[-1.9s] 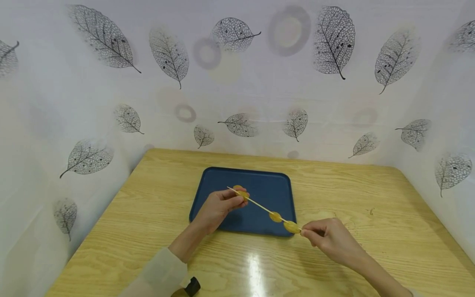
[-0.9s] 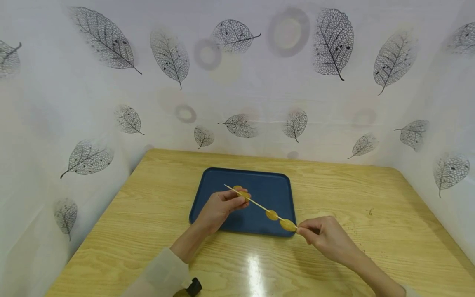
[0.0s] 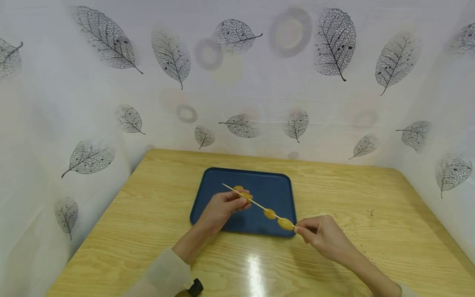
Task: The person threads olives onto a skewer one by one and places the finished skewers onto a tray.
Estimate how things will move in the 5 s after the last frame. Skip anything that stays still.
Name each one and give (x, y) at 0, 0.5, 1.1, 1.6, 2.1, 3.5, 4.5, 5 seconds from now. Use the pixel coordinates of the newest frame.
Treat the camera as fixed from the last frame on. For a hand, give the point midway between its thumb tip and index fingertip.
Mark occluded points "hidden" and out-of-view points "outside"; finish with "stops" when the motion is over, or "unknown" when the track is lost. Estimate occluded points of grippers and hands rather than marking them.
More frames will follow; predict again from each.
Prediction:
yellow-green olive: (247, 196) (249, 198) (250, 199) (251, 200) (252, 201) (254, 204) (256, 210) (258, 212)
left hand: (248, 199) (249, 200) (251, 202) (252, 203) (253, 203) (255, 207) (257, 213) (260, 213)

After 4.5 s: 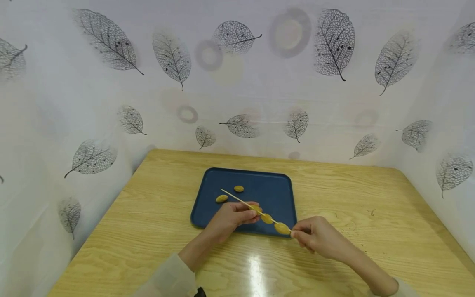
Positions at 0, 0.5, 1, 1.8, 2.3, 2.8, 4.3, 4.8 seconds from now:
wooden skewer with olives: (260, 213) (261, 215) (272, 210) (285, 208) (286, 208) (286, 208) (275, 212) (276, 212)
yellow-green olive: (256, 210) (258, 212) (267, 206) (280, 204) (280, 204) (280, 203) (272, 210) (273, 211)
left hand: (258, 213) (260, 212) (252, 211) (232, 184) (237, 188) (240, 188) (233, 191) (234, 190)
right hand: (293, 240) (296, 240) (305, 237) (316, 233) (317, 233) (316, 233) (310, 239) (311, 239)

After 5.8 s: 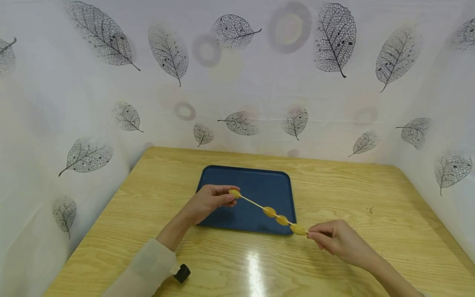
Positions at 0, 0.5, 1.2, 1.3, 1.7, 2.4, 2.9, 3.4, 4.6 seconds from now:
yellow-green olive: (235, 193) (236, 195) (238, 195) (238, 195) (240, 196) (242, 197) (243, 198) stops
left hand: (236, 194) (237, 195) (240, 196) (240, 196) (242, 198) (244, 199) (246, 201) (244, 204) (246, 205)
right hand: (309, 240) (309, 242) (307, 241) (307, 241) (306, 241) (304, 240) (303, 239) (302, 239) (299, 238)

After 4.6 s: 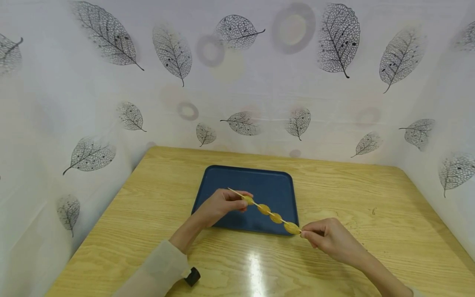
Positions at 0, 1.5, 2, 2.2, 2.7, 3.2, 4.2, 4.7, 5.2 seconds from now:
wooden skewer with olives: (267, 211) (265, 210) (266, 209) (267, 209) (277, 209) (279, 210) (280, 211) (273, 212) (271, 212)
yellow-green olive: (263, 209) (261, 209) (262, 206) (263, 207) (272, 207) (275, 207) (276, 208) (270, 210) (268, 212)
yellow-green olive: (249, 200) (249, 201) (249, 200) (250, 200) (259, 199) (262, 200) (262, 201) (255, 203) (253, 205)
left hand: (249, 205) (248, 206) (248, 202) (242, 197) (219, 190) (222, 195) (225, 188) (225, 188) (228, 191)
right hand: (302, 239) (300, 238) (302, 236) (304, 236) (312, 238) (313, 237) (315, 237) (311, 239) (308, 239)

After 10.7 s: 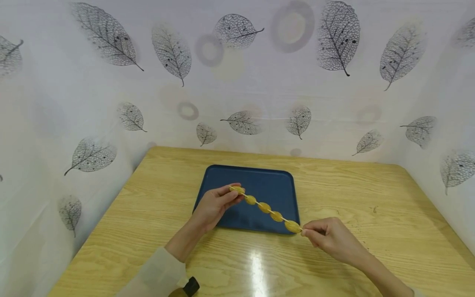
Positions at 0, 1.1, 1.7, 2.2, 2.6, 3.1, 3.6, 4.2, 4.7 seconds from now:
wooden skewer with olives: (267, 210) (265, 208) (268, 199) (264, 193) (257, 191) (253, 192) (253, 192) (254, 188) (254, 186)
yellow-green olive: (264, 208) (260, 205) (264, 196) (261, 190) (252, 188) (249, 190) (248, 189) (249, 187) (249, 185)
yellow-green olive: (251, 200) (247, 198) (250, 190) (248, 185) (240, 185) stops
yellow-green olive: (237, 190) (236, 189) (238, 182) (236, 180) (230, 180) (227, 183) stops
left hand: (239, 190) (237, 189) (220, 183) (203, 182) (198, 185) (200, 191) (203, 198) (204, 203) (204, 204)
right hand: (303, 239) (299, 235) (302, 223) (298, 214) (288, 209) (283, 205) (280, 202) (285, 195) (285, 191)

